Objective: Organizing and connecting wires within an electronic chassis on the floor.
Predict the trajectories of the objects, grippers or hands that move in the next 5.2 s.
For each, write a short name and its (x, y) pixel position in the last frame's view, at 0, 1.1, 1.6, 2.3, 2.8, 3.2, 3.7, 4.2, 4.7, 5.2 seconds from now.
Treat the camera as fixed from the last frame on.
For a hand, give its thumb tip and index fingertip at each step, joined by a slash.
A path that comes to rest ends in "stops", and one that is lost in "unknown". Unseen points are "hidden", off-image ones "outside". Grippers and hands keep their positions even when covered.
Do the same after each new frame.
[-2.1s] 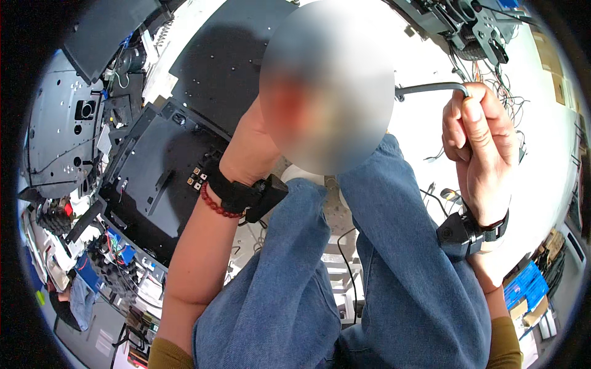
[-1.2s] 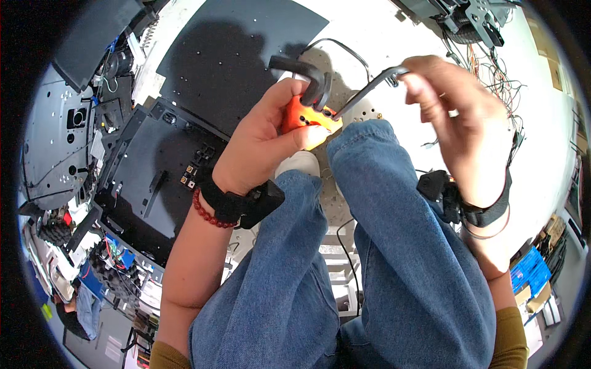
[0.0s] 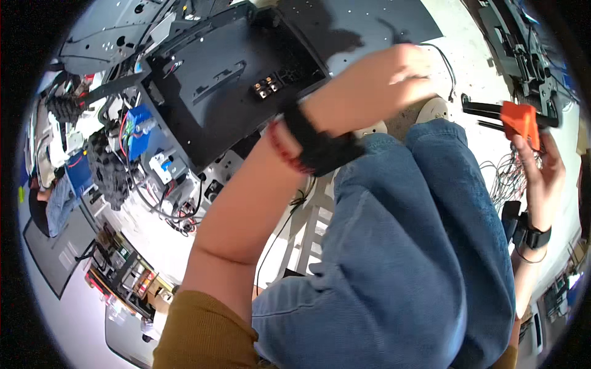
orange hex key holder with keys: (520, 123) (470, 123) (459, 114) (426, 112) (423, 126) (409, 81) (418, 89) (421, 102) (413, 106) (422, 84)
small thin hex key: hidden (397, 81) hidden hidden hidden (471, 93) (466, 96) hidden hidden hidden
left hand: (429, 95)/(433, 77) (385, 102)/(390, 88) (446, 101)/(451, 101) (425, 109)/(423, 106) (428, 123)/(427, 107) (411, 99)/(415, 72) (418, 106)/(423, 81) (420, 117)/(422, 99) (414, 121)/(415, 103) (427, 94)/(430, 85)
right hand: (517, 138)/(524, 125) (473, 134)/(476, 130) (463, 121)/(462, 120) (473, 100)/(443, 114) (430, 102)/(423, 94) (490, 114)/(483, 105) (486, 114)/(485, 109) (489, 87)/(494, 70) (484, 83)/(487, 49) (493, 87)/(470, 57)

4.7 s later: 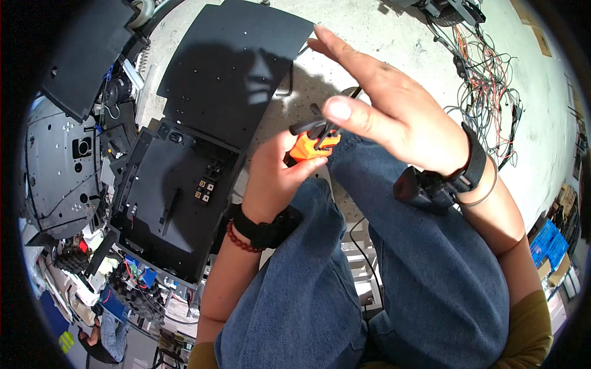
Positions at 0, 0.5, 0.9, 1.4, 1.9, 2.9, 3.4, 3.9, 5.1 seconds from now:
orange hex key holder with keys: (313, 145) (299, 128) (261, 146) (270, 144) (275, 146) outside hidden hidden outside
long black hex key: (291, 80) (291, 80) (291, 80) (291, 80) (302, 67) hidden hidden hidden hidden
left hand: (321, 160)/(314, 139) (308, 136)/(309, 119) (265, 151)/(247, 128) (277, 152)/(269, 126) (285, 156)/(271, 120) (446, 363)/outside unknown
right hand: (328, 108)/(328, 35) (345, 99)/(316, 66) (313, 125)/(303, 122) (314, 98)/(294, 90) (310, 104)/(312, 100) unknown

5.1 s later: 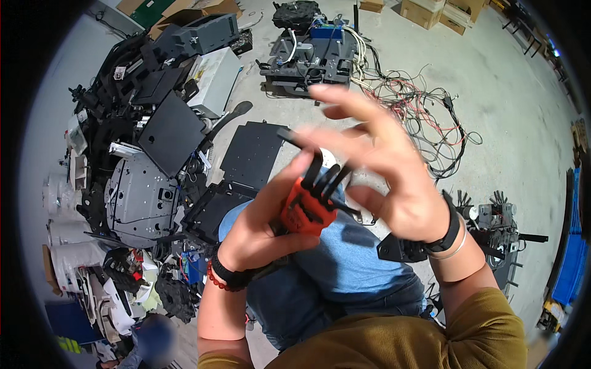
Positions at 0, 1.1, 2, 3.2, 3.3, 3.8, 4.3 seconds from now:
orange hex key holder with keys: (307, 209) (328, 173) (389, 225) hidden hidden hidden hidden
left hand: (318, 245)/(305, 158) (287, 213)/(271, 151) (255, 200)/(252, 184) (185, 176)/(187, 174) (168, 205)/(167, 204) (210, 250)/(207, 258) (211, 256)/(209, 255)
right hand: (352, 201)/(314, 142) (331, 183)/(326, 156) (391, 223)/(391, 219) (300, 162)/(303, 159) (290, 160)/(296, 161) (278, 149)/(286, 156) (274, 144)/(278, 149)

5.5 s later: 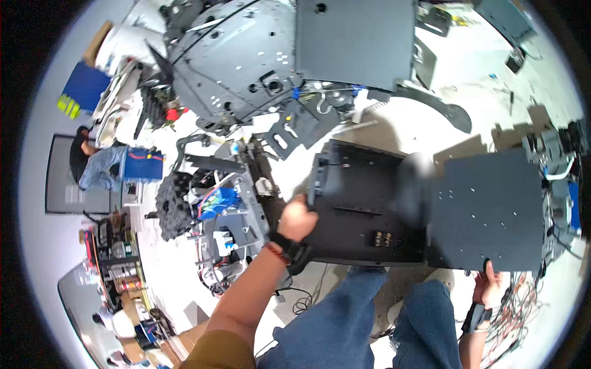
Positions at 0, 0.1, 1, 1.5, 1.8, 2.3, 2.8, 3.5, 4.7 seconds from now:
black metal chassis with hinged lid: (427, 210) (433, 210) (454, 215) (451, 216) (460, 220) (443, 224) (402, 209) (403, 207) (460, 233)
left hand: (311, 213)/(306, 199) (325, 208)/(322, 198) (336, 200)/(340, 192) (342, 202)/(333, 182) (349, 196)/(342, 173) (389, 204)/(427, 214) (355, 220)/(365, 205) (347, 219)/(359, 210) (447, 248)/(450, 240)
right hand: (490, 264)/(495, 255) (500, 263)/(505, 255) (502, 270)/(507, 262) (500, 268)/(504, 260) (501, 272)/(507, 264) (434, 303)/(452, 269) (424, 307)/(426, 284) (420, 305)/(420, 290) (459, 284)/(465, 276)

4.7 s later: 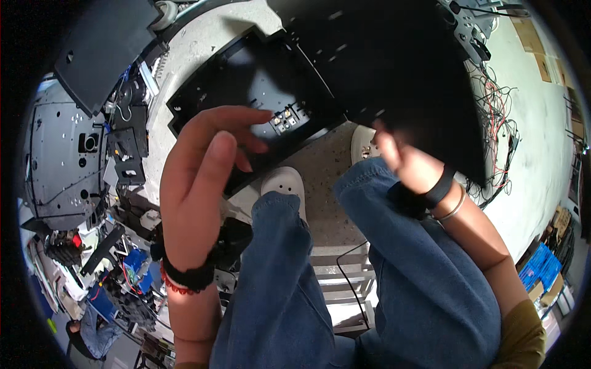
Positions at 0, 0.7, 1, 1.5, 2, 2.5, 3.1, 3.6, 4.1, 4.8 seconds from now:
black metal chassis with hinged lid: (319, 83) (312, 80) (313, 83) (315, 80) (318, 83) (297, 77) (307, 74) (301, 71) stops
left hand: (223, 135)/(254, 110) (231, 189)/(225, 177) (235, 184)/(231, 173) (243, 187)/(240, 177) (244, 192)/(242, 181) (245, 189)/(248, 182) (253, 188)/(255, 179) (247, 195)/(245, 179) (141, 241)/(135, 229) (370, 301)/(364, 287)
right hand: (375, 138)/(375, 121) (427, 72)/(422, 80) (428, 72)/(422, 78) (419, 91)/(407, 100) (411, 131)/(405, 136) (333, 125)/(323, 111) (320, 104)/(318, 100) (321, 113)/(313, 96) (448, 160)/(457, 138) (400, 201)/(394, 161)

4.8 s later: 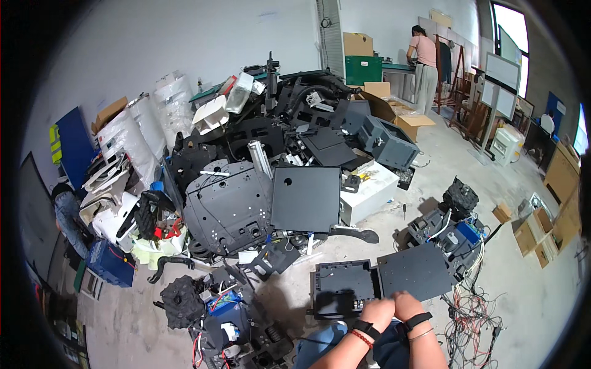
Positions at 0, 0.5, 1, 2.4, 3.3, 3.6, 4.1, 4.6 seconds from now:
left hand: (388, 305)/(387, 307) (390, 308)/(388, 309) (394, 313)/(391, 314) (400, 314)/(398, 312) (404, 302)/(395, 299) (404, 302)/(393, 299) (400, 312)/(398, 312) (398, 316)/(399, 307)
right hand: (396, 299)/(396, 293) (391, 303)/(390, 297) (393, 307)/(390, 300) (396, 307)/(390, 301) (395, 306)/(389, 302) (394, 308)/(388, 302) (395, 306)/(391, 300) (423, 287)/(420, 281)

